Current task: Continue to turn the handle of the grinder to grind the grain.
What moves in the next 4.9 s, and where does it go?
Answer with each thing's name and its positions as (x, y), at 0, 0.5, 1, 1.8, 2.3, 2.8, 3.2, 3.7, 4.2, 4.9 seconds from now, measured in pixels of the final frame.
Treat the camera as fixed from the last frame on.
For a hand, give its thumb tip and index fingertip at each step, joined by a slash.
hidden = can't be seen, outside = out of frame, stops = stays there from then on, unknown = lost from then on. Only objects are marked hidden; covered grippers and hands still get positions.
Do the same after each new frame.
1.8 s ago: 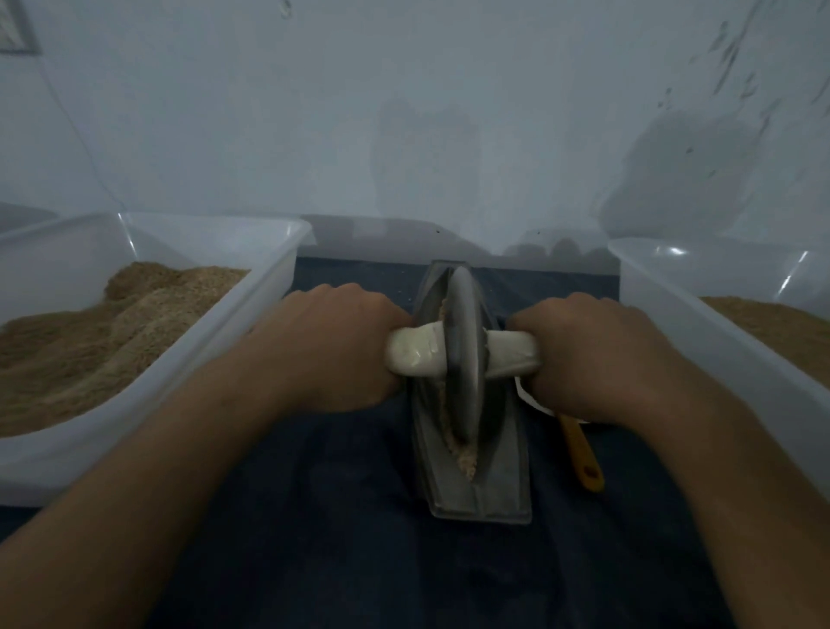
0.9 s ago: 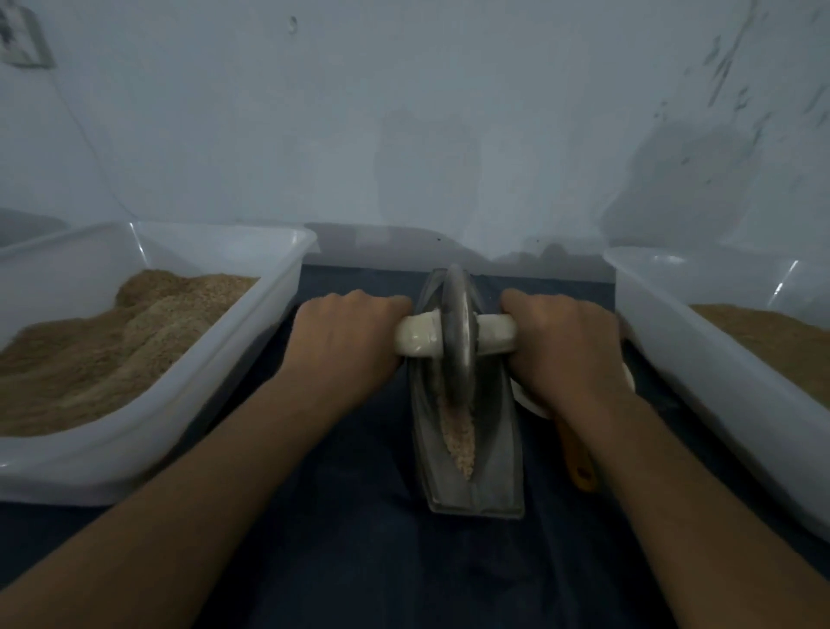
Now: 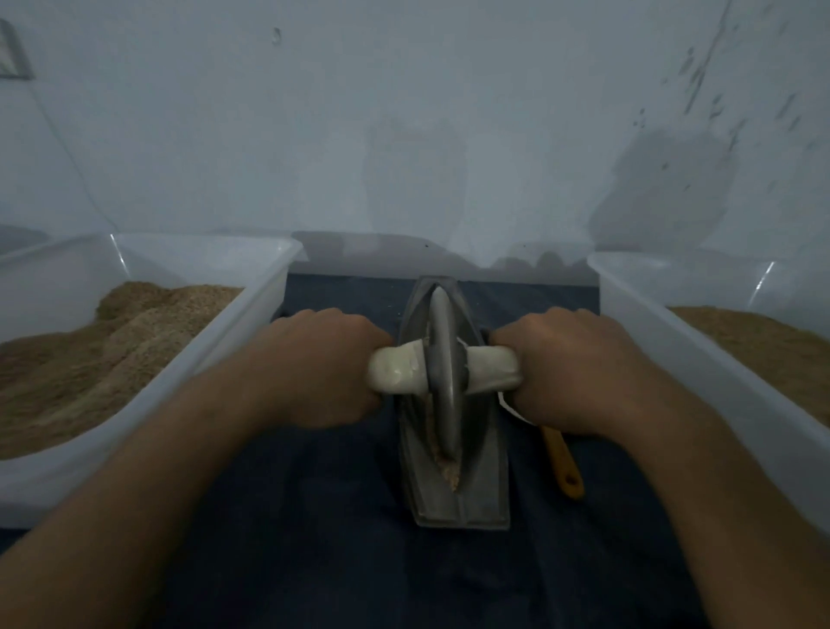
metal grinding wheel with white handles: (445, 368) (444, 346) (445, 344) (443, 348) (443, 340) (445, 348) (447, 373) (445, 359) (441, 341) (442, 355)
left hand: (378, 404)/(376, 386) (391, 353)/(381, 345) (386, 345)/(382, 340) (387, 360)/(383, 349) (387, 345)/(381, 338) (388, 353)/(382, 343) (378, 414)/(380, 394) (381, 385)/(376, 369) (385, 347)/(377, 336) (380, 374)/(374, 360)
right hand: (508, 380)/(512, 372) (502, 349)/(504, 346) (496, 340)/(501, 343) (510, 353)/(509, 352) (504, 337)/(501, 335) (505, 350)/(505, 351) (516, 391)/(517, 386) (512, 367)/(513, 364) (503, 343)/(505, 342) (514, 365)/(513, 361)

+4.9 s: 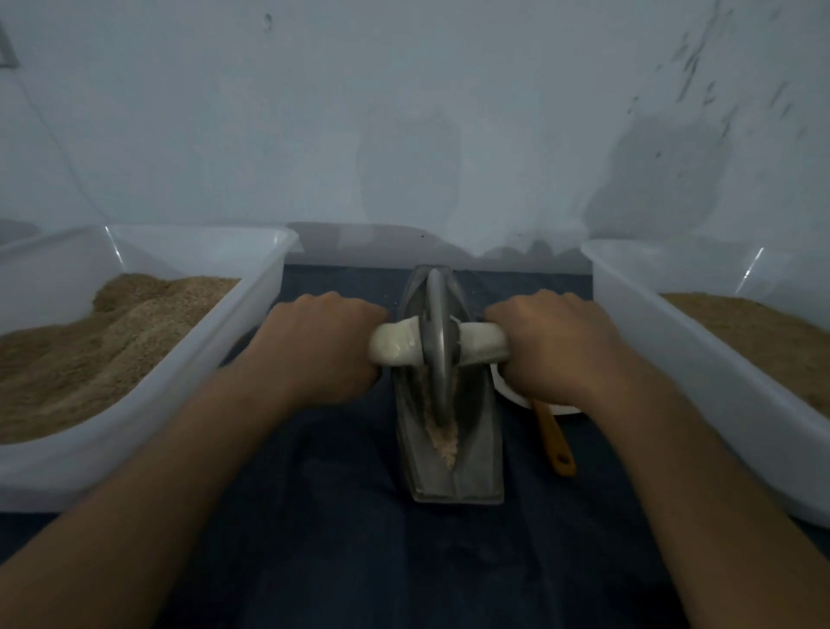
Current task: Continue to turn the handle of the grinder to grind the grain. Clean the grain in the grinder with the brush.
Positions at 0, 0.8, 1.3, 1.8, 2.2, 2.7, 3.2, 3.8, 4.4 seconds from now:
metal grinding wheel with white handles: (438, 341) (438, 356) (438, 320) (436, 308) (423, 306) (425, 303) (415, 290) (397, 277) (397, 277)
orange-handled brush: (545, 416) (545, 416) (545, 416) (545, 416) (545, 416) (539, 380) (528, 301) (488, 275) (473, 310)
left hand: (378, 361)/(371, 347) (370, 398)/(372, 375) (364, 331)/(358, 327) (379, 329)/(360, 332) (380, 335)/(362, 336) (384, 330)/(367, 339) (385, 332)/(368, 328) (388, 335)/(366, 331) (386, 335)/(369, 324)
right hand: (508, 350)/(508, 346) (516, 367)/(513, 361) (531, 312)/(506, 277) (580, 296)/(567, 233) (554, 337)/(589, 359) (538, 408)/(572, 421) (520, 267)/(544, 292) (497, 249)/(509, 268) (496, 250)/(512, 288)

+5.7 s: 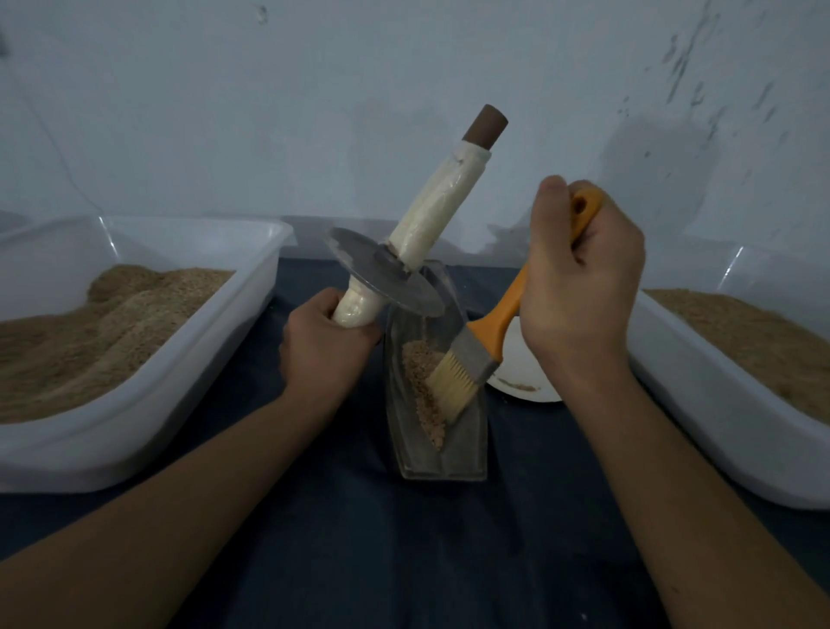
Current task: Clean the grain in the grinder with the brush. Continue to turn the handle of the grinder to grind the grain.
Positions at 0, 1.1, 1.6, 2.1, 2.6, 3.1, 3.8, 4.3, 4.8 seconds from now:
metal grinding wheel with white handles: (390, 268) (393, 269) (393, 270) (393, 270) (394, 271) (386, 267) (401, 286) (402, 289) (416, 299)
orange-handled brush: (504, 309) (474, 319) (472, 326) (485, 317) (482, 319) (573, 261) (546, 298) (533, 386) (522, 391)
left hand: (378, 328)/(357, 325) (380, 328)/(362, 321) (383, 326)/(360, 324) (382, 325)/(361, 320) (380, 327)/(360, 326) (365, 326)/(351, 313) (364, 330)/(351, 317) (363, 331)/(350, 321) (358, 314)/(350, 313)
right hand: (553, 184)/(564, 251) (499, 220)/(503, 273) (496, 224)/(497, 278) (526, 210)/(528, 269) (510, 215)/(515, 274) (668, 164)/(644, 233) (521, 258)/(554, 295) (538, 437)/(509, 407) (518, 273)/(492, 235)

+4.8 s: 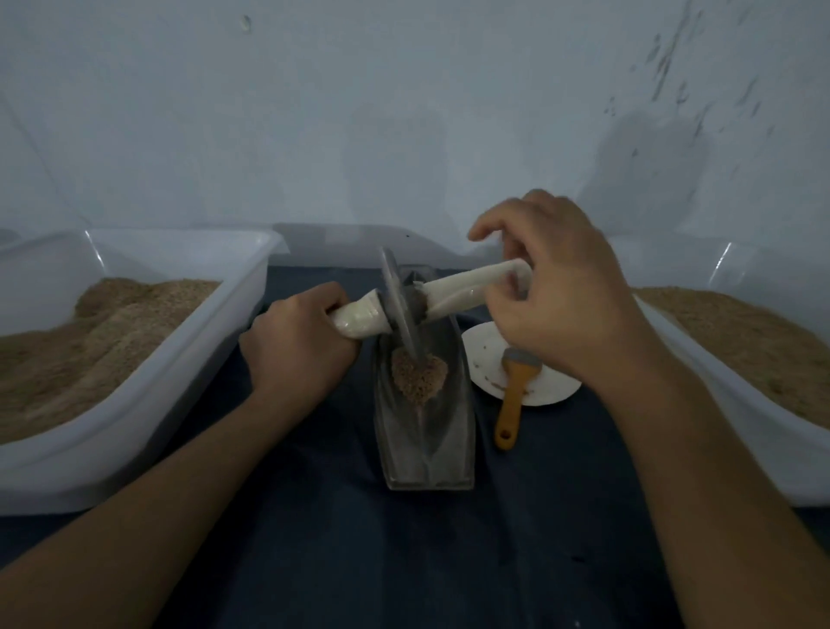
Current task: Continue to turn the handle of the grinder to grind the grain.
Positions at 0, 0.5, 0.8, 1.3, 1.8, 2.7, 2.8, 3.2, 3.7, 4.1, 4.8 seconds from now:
metal grinding wheel with white handles: (405, 305) (420, 320) (413, 347) (421, 326) (420, 318) (419, 341) (423, 320) (422, 347) (420, 345) (426, 319) (424, 346)
left hand: (347, 321)/(339, 321) (354, 324)/(351, 314) (344, 383)/(343, 365) (366, 332)/(354, 321) (360, 323)/(355, 314) (352, 365)/(359, 346) (353, 323)/(358, 311) (343, 381)/(352, 359) (353, 376)/(366, 358) (357, 324)/(360, 313) (349, 375)/(360, 353)
right hand: (503, 277)/(475, 240) (466, 329)/(469, 321) (491, 352)/(479, 347) (492, 335)/(479, 326) (481, 314)/(473, 309) (488, 340)/(475, 336) (485, 318)/(472, 312) (491, 359)/(482, 352) (492, 350)/(481, 344) (487, 317)/(475, 314) (492, 359)/(483, 351)

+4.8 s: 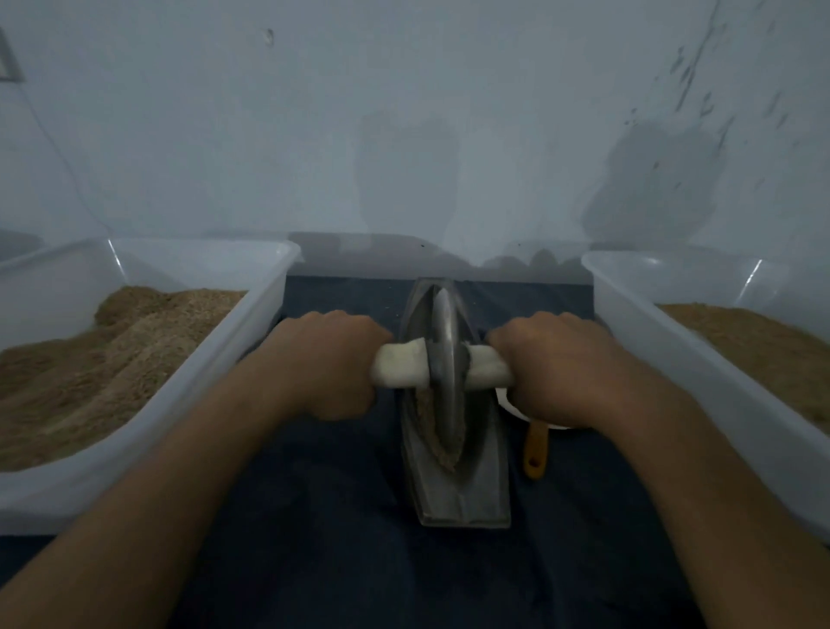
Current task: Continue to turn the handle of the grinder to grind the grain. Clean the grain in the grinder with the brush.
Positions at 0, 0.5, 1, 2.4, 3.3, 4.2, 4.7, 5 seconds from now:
metal grinding wheel with white handles: (446, 364) (446, 348) (441, 314) (443, 307) (439, 343) (401, 292) (378, 281) (370, 279)
orange-handled brush: (538, 425) (538, 425) (538, 425) (538, 425) (538, 425) (539, 299) (462, 282) (468, 304)
left hand: (369, 393)/(381, 370) (373, 352)/(374, 337) (376, 316)/(384, 304) (386, 304)/(388, 299) (367, 358)/(363, 358) (380, 352)/(369, 351) (377, 357)/(358, 355) (371, 356)/(352, 356)
right hand: (516, 378)/(508, 371) (507, 347)/(501, 337) (485, 325)/(484, 311) (480, 325)/(480, 306) (544, 360)/(512, 293) (544, 295)/(543, 303) (476, 245)/(480, 262) (492, 244)/(501, 269)

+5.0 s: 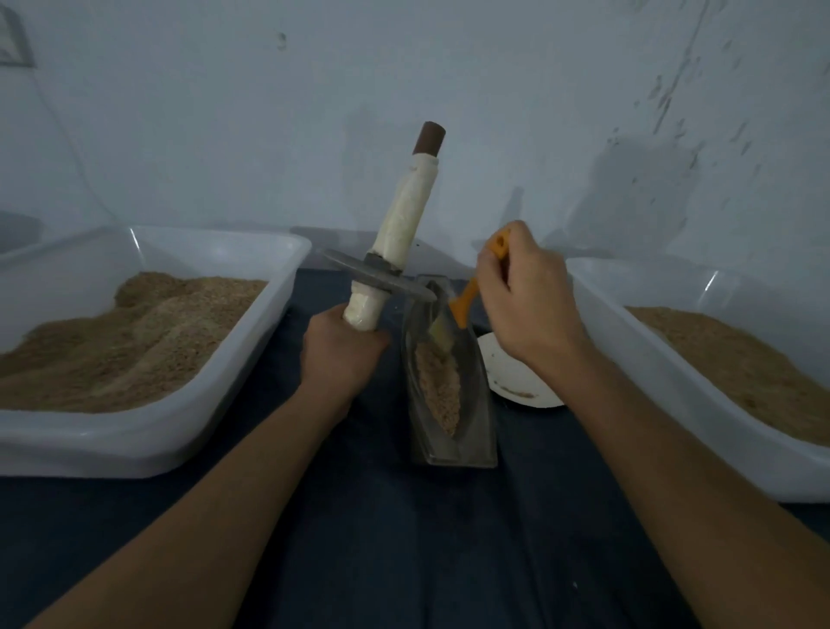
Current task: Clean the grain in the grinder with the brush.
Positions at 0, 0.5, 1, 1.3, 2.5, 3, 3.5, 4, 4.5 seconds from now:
metal grinding wheel with white handles: (380, 274) (378, 274) (393, 281) (387, 282) (384, 279) (378, 279) (383, 283) (393, 288) (417, 309)
orange-handled brush: (467, 297) (462, 312) (466, 331) (462, 310) (471, 277) (468, 281) (489, 268) (534, 351) (528, 389)
right hand: (488, 248)/(495, 269) (479, 265)/(488, 290) (472, 234)/(493, 278) (479, 228)/(492, 265) (492, 217)/(501, 247) (488, 235)/(492, 263) (520, 219)/(515, 247) (556, 400)/(523, 374) (534, 353)/(522, 359)

